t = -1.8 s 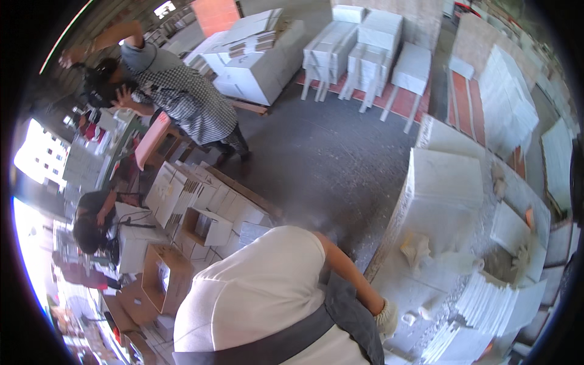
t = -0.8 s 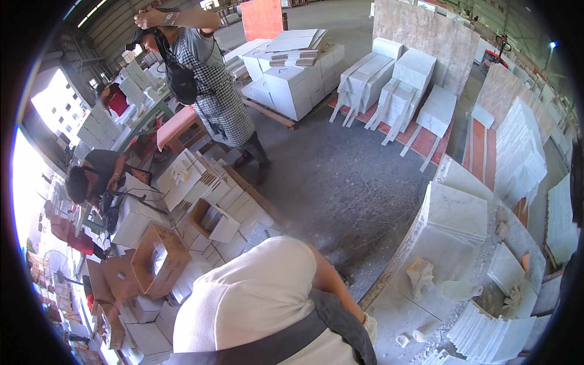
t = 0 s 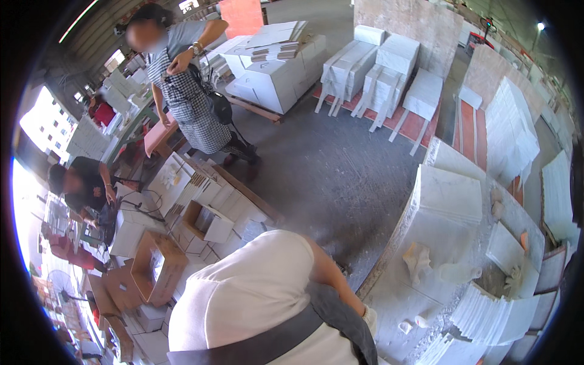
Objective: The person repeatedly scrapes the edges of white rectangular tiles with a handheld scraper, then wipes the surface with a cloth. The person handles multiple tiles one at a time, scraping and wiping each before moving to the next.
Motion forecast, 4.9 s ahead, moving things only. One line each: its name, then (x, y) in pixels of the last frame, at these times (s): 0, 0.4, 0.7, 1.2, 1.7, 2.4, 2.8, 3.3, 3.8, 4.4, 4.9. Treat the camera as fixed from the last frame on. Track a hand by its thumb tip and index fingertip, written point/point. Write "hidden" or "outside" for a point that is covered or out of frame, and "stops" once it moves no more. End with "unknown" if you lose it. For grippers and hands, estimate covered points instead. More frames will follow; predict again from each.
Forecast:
flat metal scraper blade: hidden outside outside (285, 350) (285, 339) (291, 351) outside outside outside outside (368, 364)
left hand: (353, 346)/(353, 341) (340, 345)/(339, 341) (326, 346)/(326, 343) (343, 334)/(342, 343) (353, 344)/(356, 352) (354, 342)/(359, 350) (367, 355)/(373, 363) (358, 343)/(366, 351) (358, 344)/(365, 354) (367, 354)/(374, 361) (344, 327)/(346, 331)
right hand: (401, 319)/(407, 321) (360, 358)/(367, 363) (349, 358)/(353, 361) (288, 340)/(289, 338) (289, 330)/(290, 328) (292, 344)/(293, 342) outside outside outside outside outside

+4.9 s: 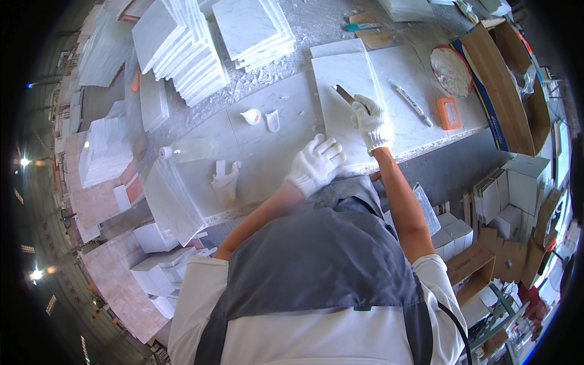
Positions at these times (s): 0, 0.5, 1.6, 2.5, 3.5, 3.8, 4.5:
flat metal scraper blade: (345, 94) (354, 93) (336, 91) (334, 88) (350, 118) stops
small white glue bottle: (252, 117) (252, 117) (252, 114) (275, 109) (312, 93) stops
left hand: (338, 165)/(340, 155) (313, 155)/(307, 147) (262, 115)/(258, 112) (287, 113)/(281, 106) (312, 102)/(311, 91) stops
right hand: (357, 105)/(357, 99) (364, 109)/(364, 105) (345, 106)/(345, 95) (344, 100)/(337, 85) (352, 137)/(354, 121) stops

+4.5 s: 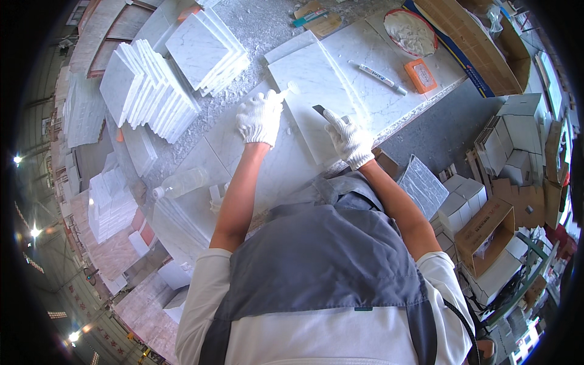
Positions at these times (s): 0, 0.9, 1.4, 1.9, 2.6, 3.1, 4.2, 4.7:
flat metal scraper blade: (320, 110) (320, 110) (320, 115) (324, 128) (334, 116) (389, 160) (370, 166) (366, 154)
small white glue bottle: (276, 98) (277, 97) (228, 120) (222, 137) stops
left hand: (280, 104)/(273, 99) (280, 104)/(272, 102) (243, 119)/(232, 117) (233, 134)/(224, 134) (301, 141)/(295, 129) (357, 137)/(361, 127) (357, 135)/(360, 128) (359, 144)/(365, 135)
right hand: (328, 128)/(326, 114) (328, 128)/(326, 113) (329, 130)/(327, 115) (332, 143)/(330, 128) (341, 132)/(340, 118) (381, 174)/(392, 159) (368, 182)/(363, 176) (367, 168)/(366, 161)

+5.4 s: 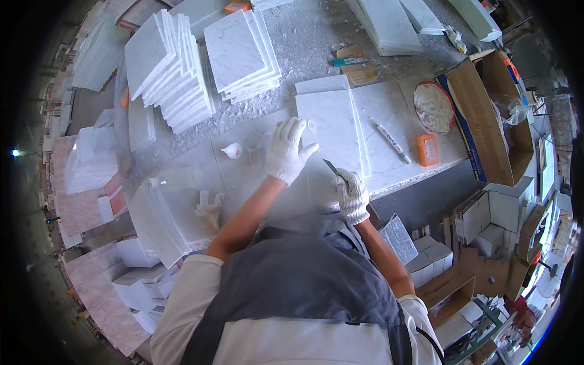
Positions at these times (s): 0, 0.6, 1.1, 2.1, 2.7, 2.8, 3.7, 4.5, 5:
flat metal scraper blade: (331, 168) (337, 162) (388, 154) (313, 115) (308, 115) (308, 117) (304, 144) (344, 168) (361, 200)
left hand: (315, 147)/(304, 125) (317, 140)/(317, 118) (325, 144)/(326, 120) (322, 201)/(330, 183) (321, 201)/(328, 185) (321, 201)/(328, 185) (320, 199)/(327, 183) (348, 174)/(344, 168) (352, 203)/(343, 196)
right hand: (339, 179)/(339, 172) (342, 171)/(343, 163) (382, 169)/(382, 164) (323, 131)/(320, 116) (323, 128)/(316, 115) (322, 129)/(315, 116) (319, 148)/(308, 137) (349, 201)/(357, 180) (359, 228)/(368, 212)

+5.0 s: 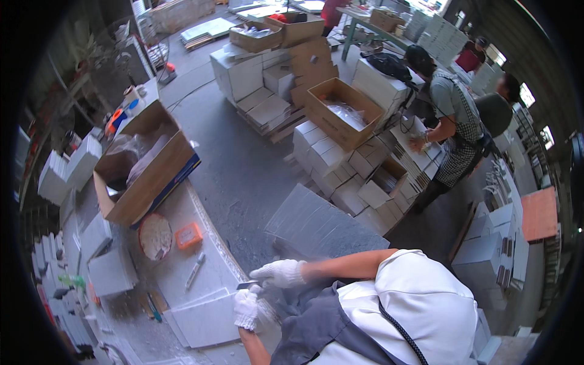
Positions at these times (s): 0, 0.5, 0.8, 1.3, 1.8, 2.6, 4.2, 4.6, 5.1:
flat metal scraper blade: (247, 285) (248, 279) (245, 284) (250, 290) (264, 273) (234, 294) (262, 257) (253, 258) (251, 265)
small folded white cloth: outside outside outside outside outside (240, 361) (223, 279) (227, 284) (177, 327)
left hand: (255, 288)/(253, 295) (251, 278)/(252, 275) (251, 282)/(252, 282) (258, 288)/(257, 287) (251, 300)/(255, 299) (250, 354)/(243, 360) (228, 290)/(221, 285) (235, 294)/(225, 291) (183, 332)/(179, 331)
right hand: (268, 284)/(253, 278) (266, 281)/(263, 279) (265, 285)/(263, 283) (269, 287)/(267, 286) (264, 265)/(264, 264) (246, 296)/(246, 293) (266, 266)/(266, 268) (265, 269)/(265, 271) (261, 275)/(264, 280)

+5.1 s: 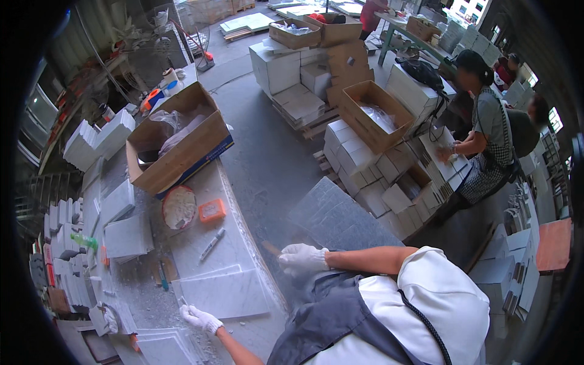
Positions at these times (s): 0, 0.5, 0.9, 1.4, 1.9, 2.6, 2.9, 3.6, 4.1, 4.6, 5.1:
flat metal scraper blade: (272, 248) (269, 253) (274, 244) (280, 232) (283, 237) (285, 237) (280, 240) (266, 248) (265, 249) (266, 248) (262, 252)
small folded white cloth: (182, 302) (208, 291) (276, 272) (229, 291) (211, 294) (202, 308) (203, 309) (221, 313) (223, 309) (222, 313) (224, 300)
left hand: (188, 308)/(183, 306) (214, 297)/(208, 293) (282, 280)/(275, 275) (240, 291)/(232, 286) (218, 290)/(221, 296) (212, 304)/(217, 315) (214, 307)/(216, 314) (226, 308)/(227, 317) (230, 305)/(231, 314) (234, 314)/(235, 319) (232, 300)/(234, 305)
right hand: (279, 260)/(282, 266) (277, 265)/(280, 269) (283, 249)/(281, 249) (286, 243)/(285, 245) (289, 246)/(290, 250) (292, 248)/(291, 250) (288, 252)/(288, 254) (275, 257)/(276, 260) (274, 258)/(275, 261) (276, 257)/(276, 261) (272, 261)/(273, 264)

